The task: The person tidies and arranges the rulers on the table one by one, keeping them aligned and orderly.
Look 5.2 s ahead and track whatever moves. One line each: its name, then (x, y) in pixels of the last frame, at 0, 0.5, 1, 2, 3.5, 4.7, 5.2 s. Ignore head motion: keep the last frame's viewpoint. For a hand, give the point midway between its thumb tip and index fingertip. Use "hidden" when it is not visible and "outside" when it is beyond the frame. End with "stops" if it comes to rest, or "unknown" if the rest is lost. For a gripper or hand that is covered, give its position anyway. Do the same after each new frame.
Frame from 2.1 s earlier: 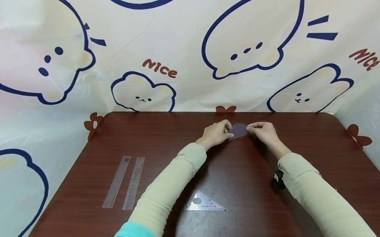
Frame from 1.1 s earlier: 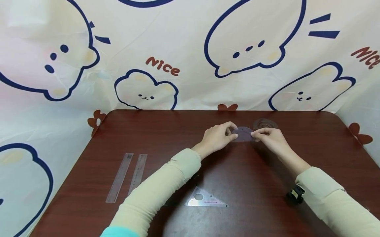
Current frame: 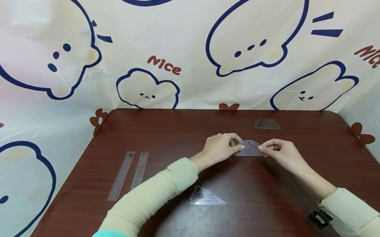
clear solid protractor: (249, 148) (250, 158) (248, 169) (252, 185) (251, 198) stops
left hand: (239, 144) (240, 155) (237, 165) (242, 181) (240, 194) (245, 186) (249, 167)
right hand: (256, 147) (255, 155) (253, 166) (258, 186) (256, 198) (256, 187) (257, 167)

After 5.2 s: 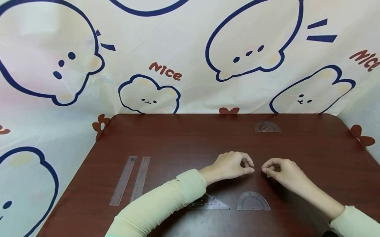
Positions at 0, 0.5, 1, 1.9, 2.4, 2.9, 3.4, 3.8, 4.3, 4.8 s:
clear protractor with arc cutouts: (268, 127) (268, 127) (268, 127) (268, 127) (268, 127) (266, 127) (265, 130) (263, 134) (259, 136) (259, 135)
left hand: (250, 170) (253, 160) (250, 149) (249, 136) (247, 133) (246, 132) (247, 133) (251, 135) (252, 136) (253, 138)
right hand: (258, 170) (262, 150) (269, 142) (272, 132) (274, 128) (272, 128) (271, 129) (268, 130) stops

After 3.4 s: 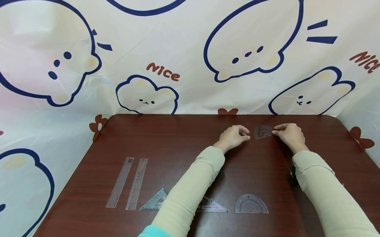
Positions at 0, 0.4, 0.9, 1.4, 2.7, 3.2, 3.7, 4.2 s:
clear protractor with arc cutouts: (264, 132) (261, 136) stops
right hand: (270, 130) (266, 131) (262, 133) (265, 133) (264, 131) (264, 131) (261, 129) (265, 129)

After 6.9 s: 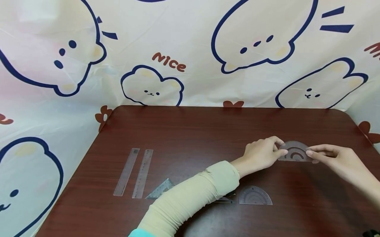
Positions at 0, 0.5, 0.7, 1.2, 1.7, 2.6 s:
clear protractor with arc cutouts: (294, 152) (299, 160) (300, 165) (303, 176) (300, 187) (295, 196)
left hand: (283, 148) (286, 158) (287, 162) (289, 174) (286, 185) (283, 196)
right hand: (303, 150) (310, 159) (310, 163) (312, 172) (309, 184) (305, 195)

